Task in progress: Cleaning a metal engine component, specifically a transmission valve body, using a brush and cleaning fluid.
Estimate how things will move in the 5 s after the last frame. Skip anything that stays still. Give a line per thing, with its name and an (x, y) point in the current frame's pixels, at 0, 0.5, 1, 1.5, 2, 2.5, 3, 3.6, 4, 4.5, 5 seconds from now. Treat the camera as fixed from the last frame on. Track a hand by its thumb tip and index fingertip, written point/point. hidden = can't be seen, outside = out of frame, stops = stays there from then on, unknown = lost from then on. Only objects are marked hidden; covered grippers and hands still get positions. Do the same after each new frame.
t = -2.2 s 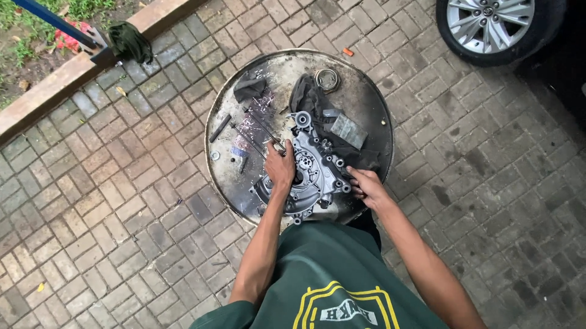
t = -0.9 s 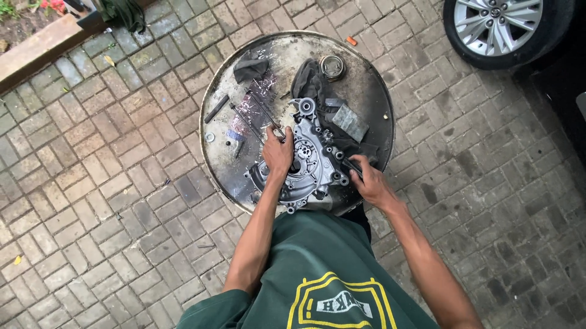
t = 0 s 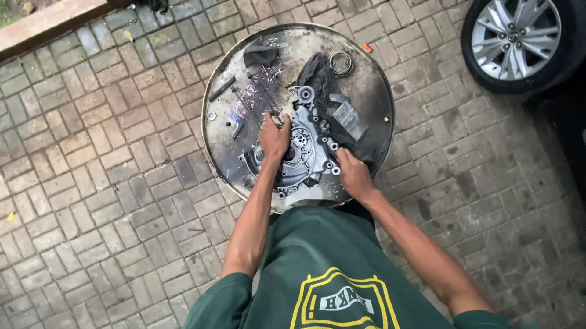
right hand: (339, 161)/(338, 155) (342, 162)/(341, 159) (349, 167)/(348, 165) (340, 159)/(338, 158) (339, 158)/(338, 160) (339, 160)/(339, 159) (340, 160)/(340, 158) (345, 164)/(341, 158) (344, 161)/(340, 154) (345, 163)/(342, 160) (345, 161)/(338, 154)

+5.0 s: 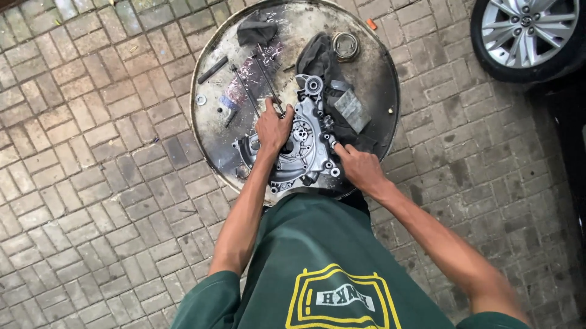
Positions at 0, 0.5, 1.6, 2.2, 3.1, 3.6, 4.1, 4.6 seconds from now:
small dark folded sandpaper: (333, 152) (335, 154) (366, 164) (346, 166) (335, 157) stops
right hand: (345, 156)/(337, 147) (347, 159)/(336, 150) (361, 162)/(363, 154) (339, 160)/(341, 156) stops

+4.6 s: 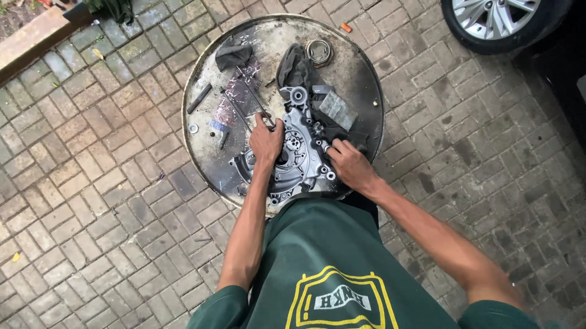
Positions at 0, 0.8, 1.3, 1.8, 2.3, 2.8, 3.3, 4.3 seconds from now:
small dark folded sandpaper: (327, 155) (347, 165) (345, 157) (340, 158) (335, 163) (332, 161) (334, 162) (337, 166)
right hand: (331, 158)/(331, 157) (339, 163)/(343, 158) (335, 155)/(339, 151) (332, 154)/(338, 151) (331, 156)/(334, 159) (331, 154)/(336, 155) (334, 155)/(342, 154) (336, 158)/(340, 158)

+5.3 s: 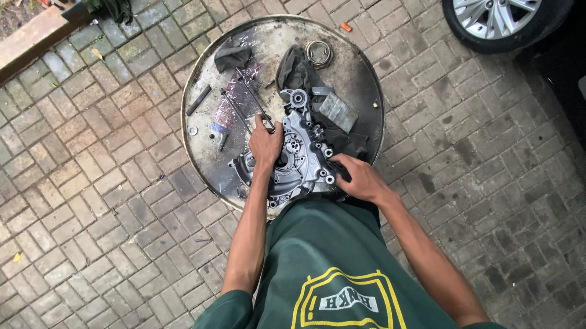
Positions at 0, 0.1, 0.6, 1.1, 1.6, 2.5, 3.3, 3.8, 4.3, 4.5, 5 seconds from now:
small dark folded sandpaper: (340, 170) (337, 165) (331, 162) (331, 160) (330, 160) (331, 162) (336, 165) (344, 168) (338, 166) (337, 168) (328, 161)
right hand: (336, 175)/(331, 159) (338, 169)/(333, 160) (336, 165)/(334, 161) (333, 160)/(334, 158) (337, 167)/(335, 152) (337, 165)/(334, 162) (344, 170)/(338, 163) (343, 165)/(343, 163) (336, 175)/(334, 162) (335, 184)/(332, 161) (338, 169)/(325, 153)

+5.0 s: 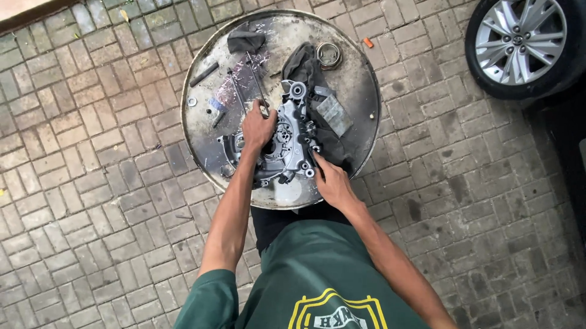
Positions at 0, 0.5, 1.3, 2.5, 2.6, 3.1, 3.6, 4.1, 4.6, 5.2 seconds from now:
small dark folded sandpaper: (312, 158) (314, 155) (316, 152) (325, 162) (317, 156) stops
right hand: (319, 168)/(310, 150) (321, 168)/(314, 154) (314, 158)/(318, 155) (329, 167)/(326, 162) (324, 163)/(319, 156) (321, 166)/(322, 159) (317, 166)/(319, 162) (321, 165)/(317, 158) stops

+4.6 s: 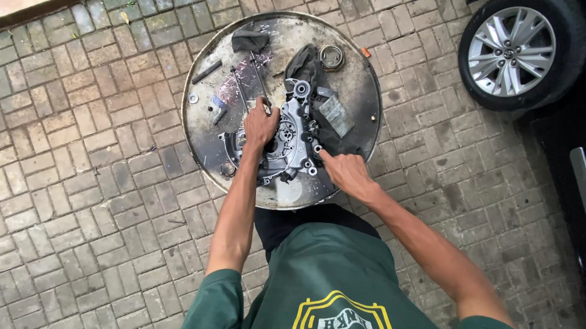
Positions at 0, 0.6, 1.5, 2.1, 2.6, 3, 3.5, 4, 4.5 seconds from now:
small dark folded sandpaper: (320, 156) (318, 156) (344, 157) (329, 159) (321, 156) (314, 147) (317, 157) stops
right hand: (330, 164)/(323, 156) (328, 162)/(321, 154) (339, 160)/(342, 157) (327, 158)/(325, 161) (319, 158)/(318, 162) (318, 159)/(319, 154) (320, 164)/(319, 158) stops

